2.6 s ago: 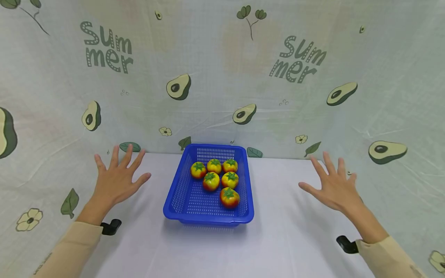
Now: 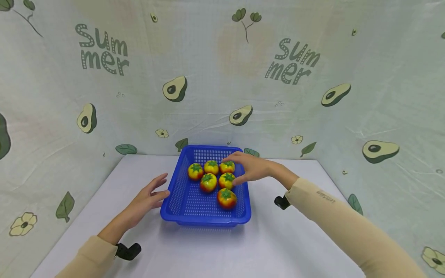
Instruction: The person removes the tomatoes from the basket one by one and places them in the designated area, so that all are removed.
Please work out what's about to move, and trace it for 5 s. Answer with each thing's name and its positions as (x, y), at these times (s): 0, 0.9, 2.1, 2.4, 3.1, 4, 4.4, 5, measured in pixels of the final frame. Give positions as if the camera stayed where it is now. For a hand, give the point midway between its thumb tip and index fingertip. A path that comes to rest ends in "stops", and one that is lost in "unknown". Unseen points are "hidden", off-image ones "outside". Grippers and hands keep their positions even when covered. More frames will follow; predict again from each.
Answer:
red and yellow tomato: (227, 199) (227, 199) (226, 198) (225, 199) (224, 200) (224, 196) (231, 180) (262, 166)
right hand: (227, 175) (222, 188) (220, 200) (222, 202) (221, 204) (221, 200) (230, 183) (261, 168)

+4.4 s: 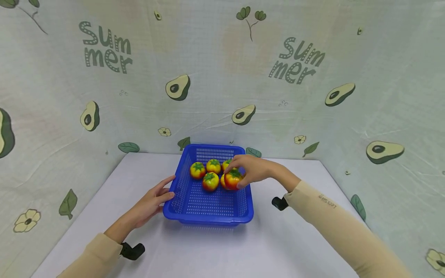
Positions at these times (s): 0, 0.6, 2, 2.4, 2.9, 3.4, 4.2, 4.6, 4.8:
red and yellow tomato: (234, 180) (265, 166) (271, 176) stops
right hand: (232, 183) (264, 168) (270, 177) (267, 177) (268, 176) (266, 166) (240, 161) (222, 162) (216, 165)

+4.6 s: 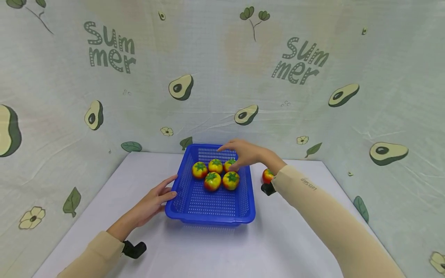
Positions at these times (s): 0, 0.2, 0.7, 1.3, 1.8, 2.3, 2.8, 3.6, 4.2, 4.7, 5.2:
red and yellow tomato: (213, 182) (213, 182) (213, 182) (213, 182) (211, 183) (210, 184) (210, 184) (222, 169) (251, 161) (278, 163) (292, 168)
right hand: (224, 162) (218, 165) (211, 172) (207, 179) (207, 184) (206, 186) (207, 185) (219, 172) (249, 163) (278, 165) (293, 169)

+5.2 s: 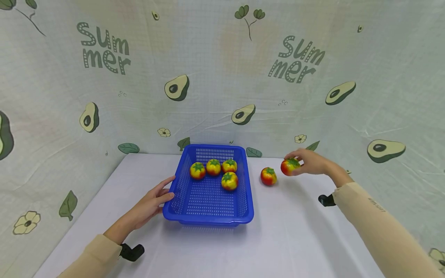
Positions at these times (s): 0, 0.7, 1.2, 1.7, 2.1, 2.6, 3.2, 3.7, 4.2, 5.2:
red and yellow tomato: (290, 167) (291, 173) (288, 178) stops
right hand: (290, 168) (290, 175) (288, 178) (287, 179) (287, 180) (288, 177) (272, 164) (253, 164) (238, 167) (225, 178)

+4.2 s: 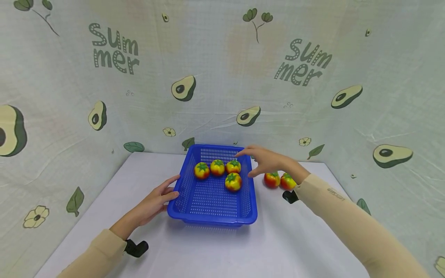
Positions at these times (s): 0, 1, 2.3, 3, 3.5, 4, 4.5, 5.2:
red and yellow tomato: (234, 182) (234, 182) (230, 186) (231, 178) (240, 172) (249, 163) (273, 157) (303, 163)
right hand: (243, 168) (229, 178) (227, 190) (228, 182) (237, 174) (247, 166) (271, 160) (302, 165)

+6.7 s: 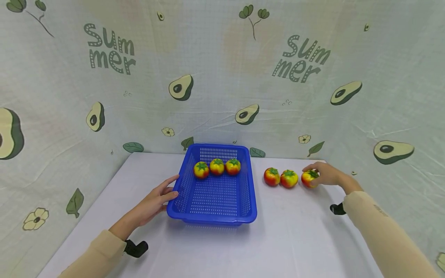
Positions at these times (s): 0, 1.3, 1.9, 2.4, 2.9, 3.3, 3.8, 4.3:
right hand: (310, 180) (307, 175) (282, 159) (258, 147) (234, 144) (219, 149) (210, 159) (205, 164)

